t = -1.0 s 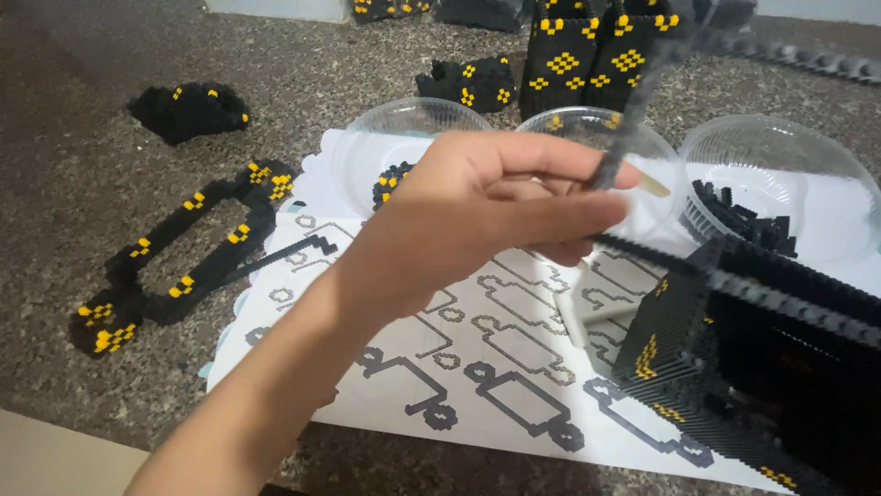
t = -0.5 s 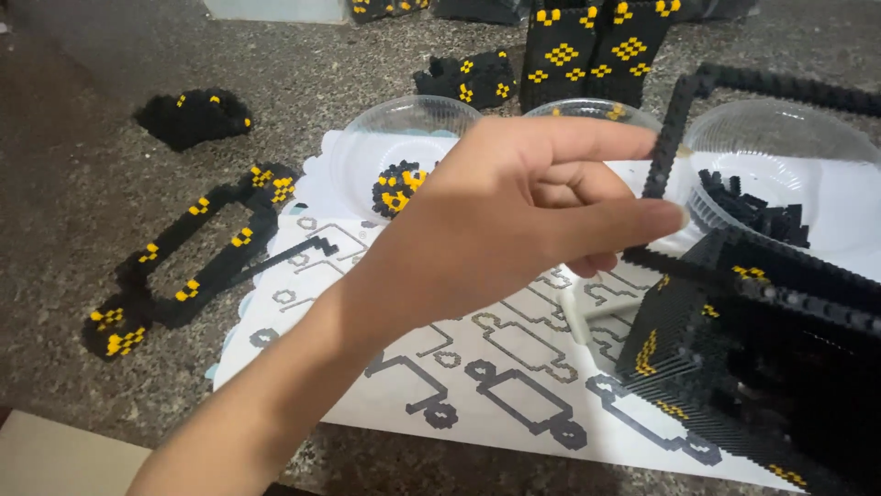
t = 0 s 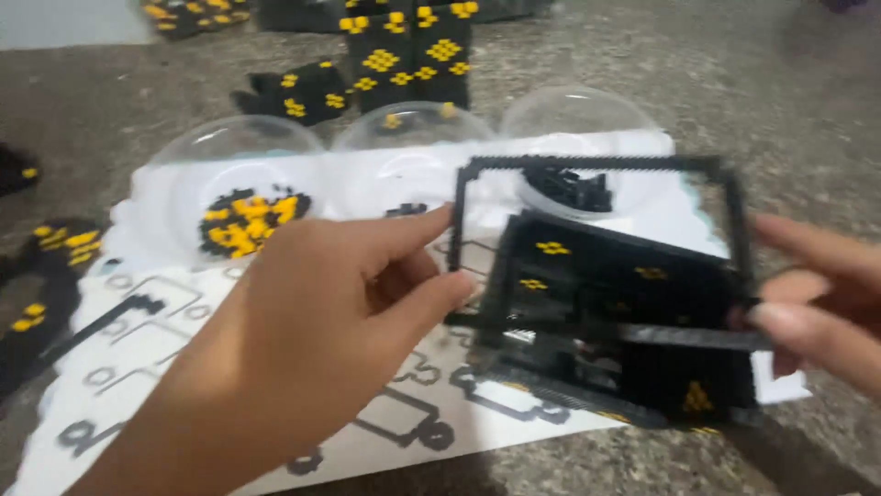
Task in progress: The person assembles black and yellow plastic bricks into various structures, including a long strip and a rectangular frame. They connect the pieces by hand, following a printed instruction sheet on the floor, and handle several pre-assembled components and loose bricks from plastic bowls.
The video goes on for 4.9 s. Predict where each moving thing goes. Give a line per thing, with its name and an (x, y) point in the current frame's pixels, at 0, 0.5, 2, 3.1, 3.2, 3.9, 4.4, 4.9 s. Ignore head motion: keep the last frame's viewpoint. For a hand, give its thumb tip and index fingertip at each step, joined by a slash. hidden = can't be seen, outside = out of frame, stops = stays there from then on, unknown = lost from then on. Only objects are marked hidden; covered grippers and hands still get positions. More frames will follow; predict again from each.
black rectangular brick frame: (600, 252) (646, 307) (651, 317) (646, 323) (643, 327) (642, 310) (729, 307) (724, 297)
black brick box with yellow patterns: (615, 320) (615, 320) (615, 320) (615, 320) (615, 320) (619, 323) (680, 313) (679, 308)
left hand: (463, 286)/(458, 212) (495, 313)/(463, 327) (500, 298)/(519, 319) (447, 281)/(440, 273) (354, 262)/(350, 233) (444, 306)/(484, 303) (465, 326)/(487, 336) (655, 454)/(771, 400)
right hand: (773, 320)/(758, 216) (779, 383)/(762, 294) (757, 394)/(743, 282) (715, 443)/(732, 348) (711, 437)/(733, 346) (674, 425)/(739, 306) (690, 421)/(796, 321) (670, 410)/(796, 307)

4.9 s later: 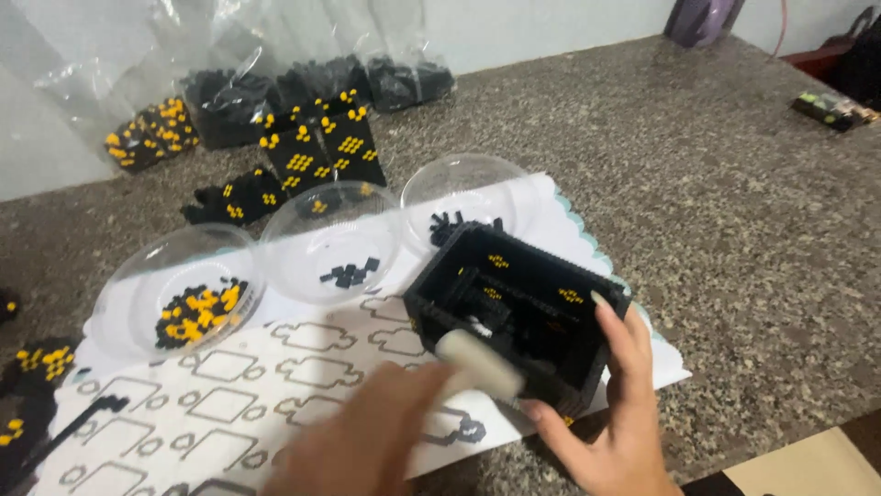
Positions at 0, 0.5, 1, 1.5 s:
black rectangular brick frame: (518, 306) (524, 303) (530, 308) (465, 342)
black brick box with yellow patterns: (515, 320) (518, 317) (528, 321) (464, 359)
small white plastic hammer: (478, 366) (595, 373) (582, 385) (427, 410)
left hand: (491, 438)/(563, 378) (505, 419)/(560, 349) (480, 428)/(542, 359) (317, 473)/(384, 404)
right hand: (534, 406)/(603, 304) (543, 407)/(596, 311) (514, 408)/(587, 328) (593, 362)/(595, 341)

